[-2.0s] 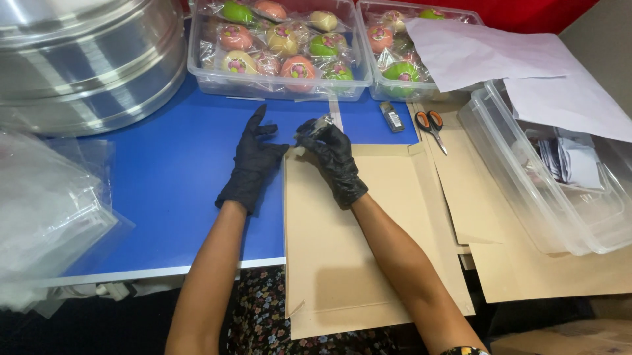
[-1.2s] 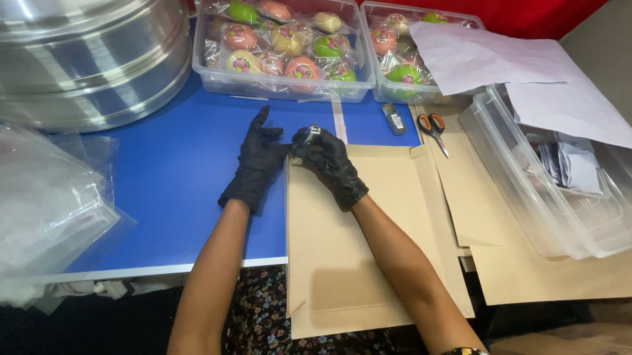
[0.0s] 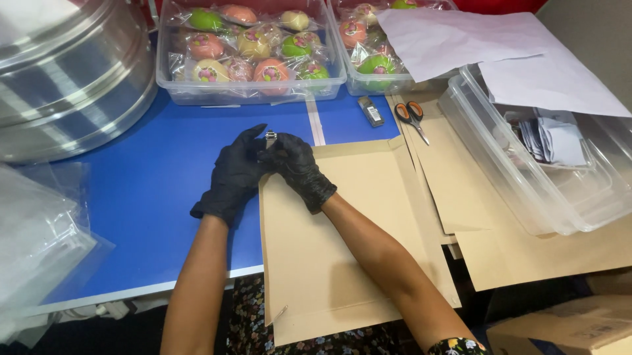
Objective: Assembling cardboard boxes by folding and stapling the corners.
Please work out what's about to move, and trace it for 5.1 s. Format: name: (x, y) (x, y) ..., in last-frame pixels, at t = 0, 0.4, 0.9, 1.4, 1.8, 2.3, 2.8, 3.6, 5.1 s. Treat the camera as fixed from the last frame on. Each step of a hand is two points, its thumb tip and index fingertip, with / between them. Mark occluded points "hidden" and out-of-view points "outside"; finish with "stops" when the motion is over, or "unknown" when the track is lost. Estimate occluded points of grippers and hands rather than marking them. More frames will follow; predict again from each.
shallow brown cardboard box: (351, 237) (348, 235) (351, 236) (349, 239) (346, 239) (343, 238) (318, 233) (285, 254) (287, 244)
red and silver stapler: (271, 144) (270, 143) (279, 137) (304, 123) (304, 124) (299, 123) (396, 123) (341, 130) (348, 125)
left hand: (279, 161)/(268, 124) (276, 161)/(270, 128) (251, 139)/(257, 127) (267, 158)/(259, 132) (263, 162)/(265, 137) (263, 163)/(265, 140) (237, 142)/(229, 127) (323, 144)/(317, 133) (326, 140)/(320, 113)
right hand: (270, 149)/(270, 149) (266, 153)/(265, 151) (262, 140)/(268, 141) (296, 121)/(300, 112) (295, 123)/(299, 113) (294, 119)/(297, 109) (384, 116)/(391, 113) (333, 124)/(337, 115) (345, 118)/(338, 112)

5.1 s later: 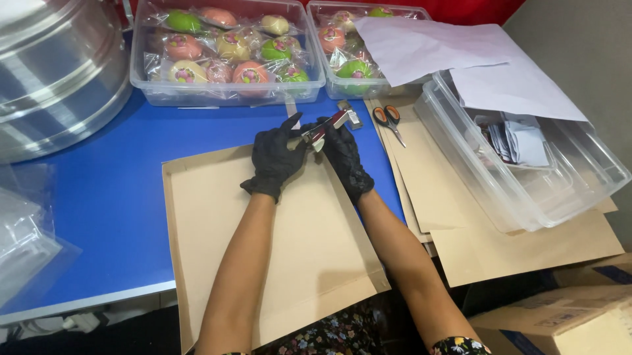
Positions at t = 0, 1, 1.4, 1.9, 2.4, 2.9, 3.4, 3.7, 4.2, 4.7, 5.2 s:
red and silver stapler: (327, 127) (330, 126) (342, 120) (333, 124) (328, 127) (336, 122) (325, 126) stops
left hand: (305, 142)/(299, 115) (306, 142)/(310, 122) (309, 144)/(308, 134) (309, 140)/(301, 135) (308, 144)/(298, 138) (313, 145)/(299, 133) (313, 143)/(298, 127) (311, 143)/(299, 126) (311, 140)/(298, 115) (319, 149)/(307, 106) (319, 150)/(308, 123)
right hand: (324, 120)/(317, 115) (335, 120)/(328, 118) (339, 112)/(336, 109) (324, 115)/(328, 105) (318, 124)/(321, 112) (321, 131)/(325, 120) (310, 134)/(312, 129) (310, 133)/(312, 129) (310, 134)/(312, 134) stops

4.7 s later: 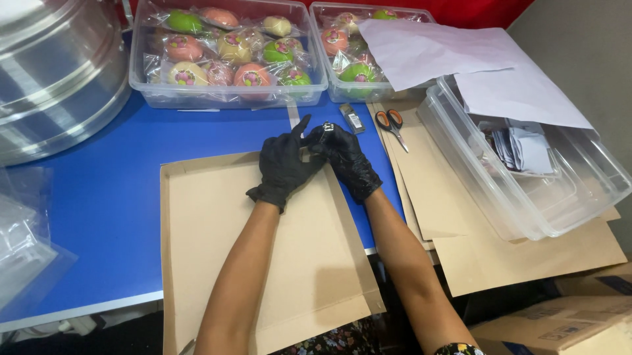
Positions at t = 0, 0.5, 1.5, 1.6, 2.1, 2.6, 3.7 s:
shallow brown cardboard box: (262, 258) (259, 259) (253, 244) (243, 246) (250, 258) (260, 262) (258, 259)
red and silver stapler: (325, 136) (324, 137) (352, 125) (355, 123) (351, 124) (337, 131) (320, 157)
left hand: (320, 157)/(309, 114) (321, 158)/(309, 130) (269, 135)/(277, 127) (245, 134)/(257, 126) (144, 182)/(147, 173) (302, 153)/(298, 142) (278, 146)/(287, 144)
right hand: (309, 144)/(313, 145) (309, 144)/(313, 146) (340, 126)/(346, 116) (345, 122)/(351, 114) (344, 124)/(340, 118) (326, 127)/(327, 122) (316, 164)/(304, 153)

